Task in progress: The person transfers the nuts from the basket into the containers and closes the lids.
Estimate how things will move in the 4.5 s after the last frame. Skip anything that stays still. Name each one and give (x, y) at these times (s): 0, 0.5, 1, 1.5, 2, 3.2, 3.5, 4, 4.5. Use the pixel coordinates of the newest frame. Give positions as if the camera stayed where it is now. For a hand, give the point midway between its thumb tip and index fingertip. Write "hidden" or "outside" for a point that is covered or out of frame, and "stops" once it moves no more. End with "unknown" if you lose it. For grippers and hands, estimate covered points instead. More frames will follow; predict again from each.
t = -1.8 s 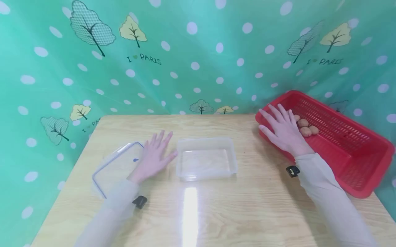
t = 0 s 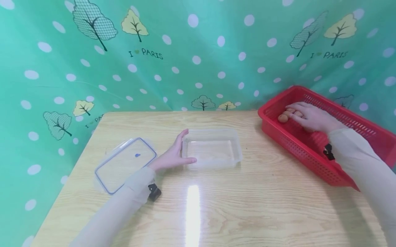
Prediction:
walnut: (316, 123) (316, 123) (316, 123) (316, 124) (315, 124) (302, 115) (298, 110) (289, 107) (271, 114)

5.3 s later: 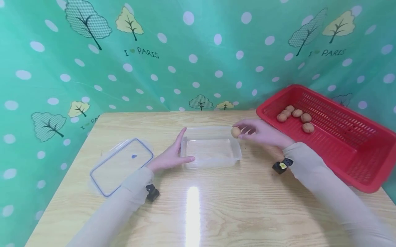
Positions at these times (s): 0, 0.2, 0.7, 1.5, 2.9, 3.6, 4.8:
walnut: (236, 132) (229, 134) (211, 144) (193, 150) (192, 155) stops
right hand: (235, 133) (229, 136) (209, 145) (190, 152) (189, 153) (203, 150) (228, 139)

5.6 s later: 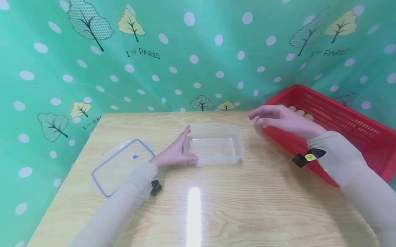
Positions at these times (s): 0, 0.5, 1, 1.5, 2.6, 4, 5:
walnut: (310, 128) (310, 128) (310, 128) (310, 128) (310, 128) (299, 115) (284, 104)
right hand: (252, 120) (266, 111) (280, 106) (295, 110) (307, 119) (299, 115) (285, 102)

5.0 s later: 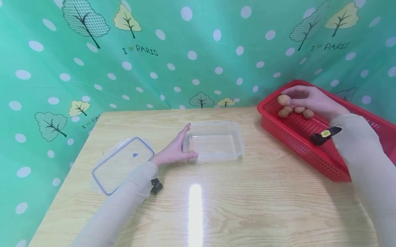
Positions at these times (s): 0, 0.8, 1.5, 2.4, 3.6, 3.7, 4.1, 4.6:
walnut: (284, 99) (261, 102) (233, 121) (206, 142) (200, 149) (200, 150) (201, 152) (202, 154)
right hand: (284, 98) (261, 99) (232, 120) (203, 142) (197, 150) (197, 151) (198, 153) (201, 150)

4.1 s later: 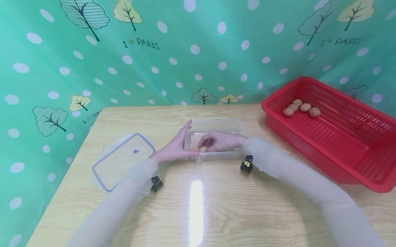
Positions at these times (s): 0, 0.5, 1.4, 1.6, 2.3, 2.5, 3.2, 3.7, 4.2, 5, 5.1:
right hand: (199, 152) (203, 148) (228, 138) (235, 134) (252, 121) (254, 119) (273, 108) (282, 105) (286, 107) (287, 111) (287, 112)

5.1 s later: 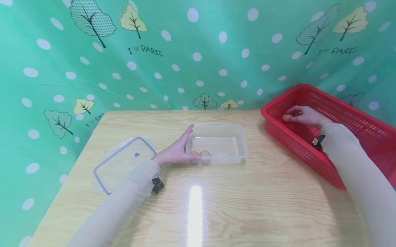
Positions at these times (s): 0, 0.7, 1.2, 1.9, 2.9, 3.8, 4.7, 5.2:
walnut: (287, 118) (287, 118) (286, 123) (291, 113) (290, 105) (253, 120) (227, 131) (215, 139)
right hand: (286, 117) (287, 119) (285, 123) (292, 113) (290, 103) (252, 120) (226, 131) (213, 140)

